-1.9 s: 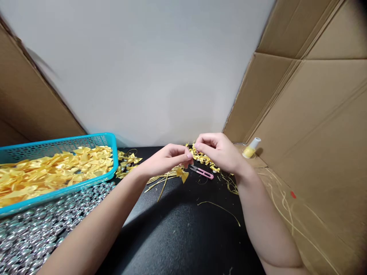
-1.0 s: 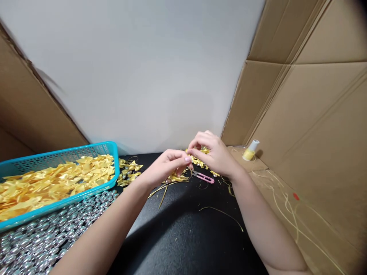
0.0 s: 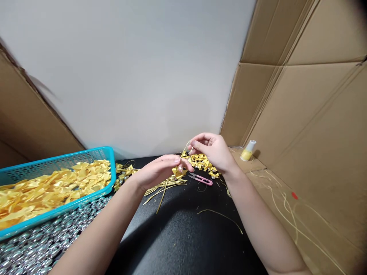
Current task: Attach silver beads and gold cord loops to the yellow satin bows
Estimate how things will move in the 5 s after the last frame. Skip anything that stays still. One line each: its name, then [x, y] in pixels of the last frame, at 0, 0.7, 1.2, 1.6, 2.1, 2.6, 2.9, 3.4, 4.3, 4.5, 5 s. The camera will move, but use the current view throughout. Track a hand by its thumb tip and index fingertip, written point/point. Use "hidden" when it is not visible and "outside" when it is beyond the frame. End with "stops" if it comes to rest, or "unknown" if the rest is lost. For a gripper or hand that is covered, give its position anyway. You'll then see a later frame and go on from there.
yellow satin bow with silver bead and gold cord: [179, 172] [178, 172] [169, 161] [171, 161] [189, 212] [187, 209] [187, 207] [187, 207] [191, 206] stops
left hand: [183, 161]/[180, 175] [181, 160]/[179, 173] [170, 148]/[173, 160] [170, 150]/[175, 161] [180, 225]/[190, 199] [173, 245]/[183, 230] [170, 217]/[173, 213] [185, 206]/[186, 208] [186, 222]/[188, 223] [185, 226]/[191, 219] [192, 205]/[193, 207]
right hand: [189, 142]/[191, 144] [177, 154]/[181, 153] [184, 152]/[188, 153] [174, 153]/[174, 158] [190, 188]/[192, 190] [202, 203]/[204, 208] [200, 204]/[203, 209] [196, 200]/[198, 204] [207, 192]/[211, 197] stops

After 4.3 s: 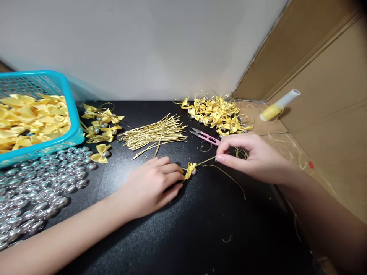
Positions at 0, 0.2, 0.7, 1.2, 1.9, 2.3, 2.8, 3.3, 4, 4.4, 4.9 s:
yellow satin bow with silver bead and gold cord: [190, 170] [193, 169] [194, 169] [194, 169] [194, 169] [194, 168] [197, 167] [196, 166] [196, 167] [198, 169] [201, 175]
left hand: [182, 184]/[185, 183] [181, 188]/[189, 180] [191, 167]/[192, 169] [192, 169]/[193, 173] [187, 172]/[187, 174] [195, 179]/[188, 177] [194, 173]/[187, 177] [188, 163]/[186, 171] [191, 163]/[190, 165] [193, 168]/[193, 172] [196, 174]/[195, 179]
right hand: [216, 157]/[221, 164] [217, 158]/[221, 164] [213, 160]/[217, 165] [219, 152]/[223, 159] [214, 151]/[218, 157] [208, 151]/[212, 156] [209, 151]/[212, 156] [210, 151]/[212, 155] [217, 148]/[221, 154] [222, 147]/[226, 152] [227, 144]/[232, 149]

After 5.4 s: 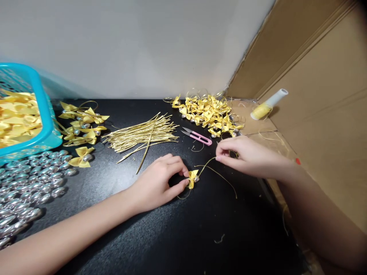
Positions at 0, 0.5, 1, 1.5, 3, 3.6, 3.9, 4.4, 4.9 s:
yellow satin bow with silver bead and gold cord: [193, 178] [189, 178] [179, 181] [177, 177] [178, 169] [179, 168] [179, 170] [177, 179] [176, 179]
left hand: [185, 180]/[186, 181] [181, 181]/[178, 188] [174, 171]/[180, 189] [178, 181]/[179, 180] [176, 175]/[180, 176] [178, 172]/[180, 175] [180, 176]/[181, 180] [180, 179]/[181, 179] [176, 179]/[176, 179]
right hand: [219, 158]/[223, 164] [192, 179]/[193, 180] [186, 180]/[186, 182] [183, 179]/[184, 183] [185, 177]/[186, 183] [186, 176]/[185, 178] [184, 177]/[179, 174] [183, 180]/[178, 176] [182, 176]/[182, 173]

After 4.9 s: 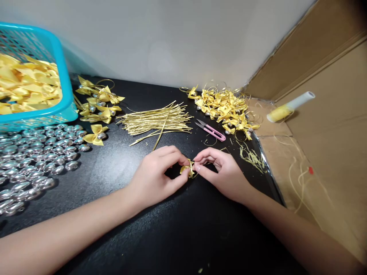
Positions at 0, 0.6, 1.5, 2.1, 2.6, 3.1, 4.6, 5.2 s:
left hand: [188, 169]/[188, 169] [188, 168]/[189, 170] [186, 165]/[187, 170] [186, 168]/[181, 173] [185, 168]/[180, 174] [185, 170]/[181, 175] [189, 170]/[190, 172] [190, 168]/[187, 173]
right hand: [194, 167]/[194, 164] [194, 167]/[193, 165] [194, 166]/[194, 165] [194, 167]/[194, 166] [195, 168]/[195, 166] [193, 175]/[194, 177] [195, 165]/[194, 171] [194, 166]/[194, 172]

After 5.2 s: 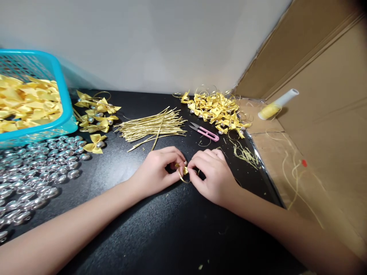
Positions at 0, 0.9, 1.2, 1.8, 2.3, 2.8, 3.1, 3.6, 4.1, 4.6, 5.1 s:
left hand: [186, 169]/[183, 174] [183, 169]/[181, 174] [184, 169]/[181, 173] [182, 171]/[180, 176] [181, 174]/[184, 172] [181, 172]/[181, 175] [182, 171]/[184, 170] [180, 171]/[186, 171] [178, 171]/[185, 173] [181, 173]/[181, 176] [183, 172]/[178, 177]
right hand: [190, 167]/[190, 172] [194, 170]/[200, 181] [193, 177]/[205, 185] [192, 188]/[208, 194] [191, 183]/[206, 191] [191, 185]/[205, 193] [191, 190]/[205, 197] [190, 191]/[204, 198] [189, 198]/[203, 202] [193, 178]/[207, 189] [194, 185]/[211, 195]

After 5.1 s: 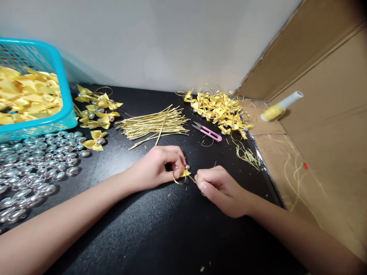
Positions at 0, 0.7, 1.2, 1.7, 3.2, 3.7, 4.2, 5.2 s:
yellow satin bow with silver bead and gold cord: [185, 172] [184, 172] [187, 165] [191, 129] hidden hidden hidden hidden
left hand: [185, 172]/[180, 177] [186, 172]/[181, 177] [186, 167]/[189, 167] [181, 135]/[185, 120] unknown
right hand: [197, 186]/[215, 196] [202, 194]/[222, 203] [211, 143]/[217, 152] [194, 135]/[199, 145] unknown

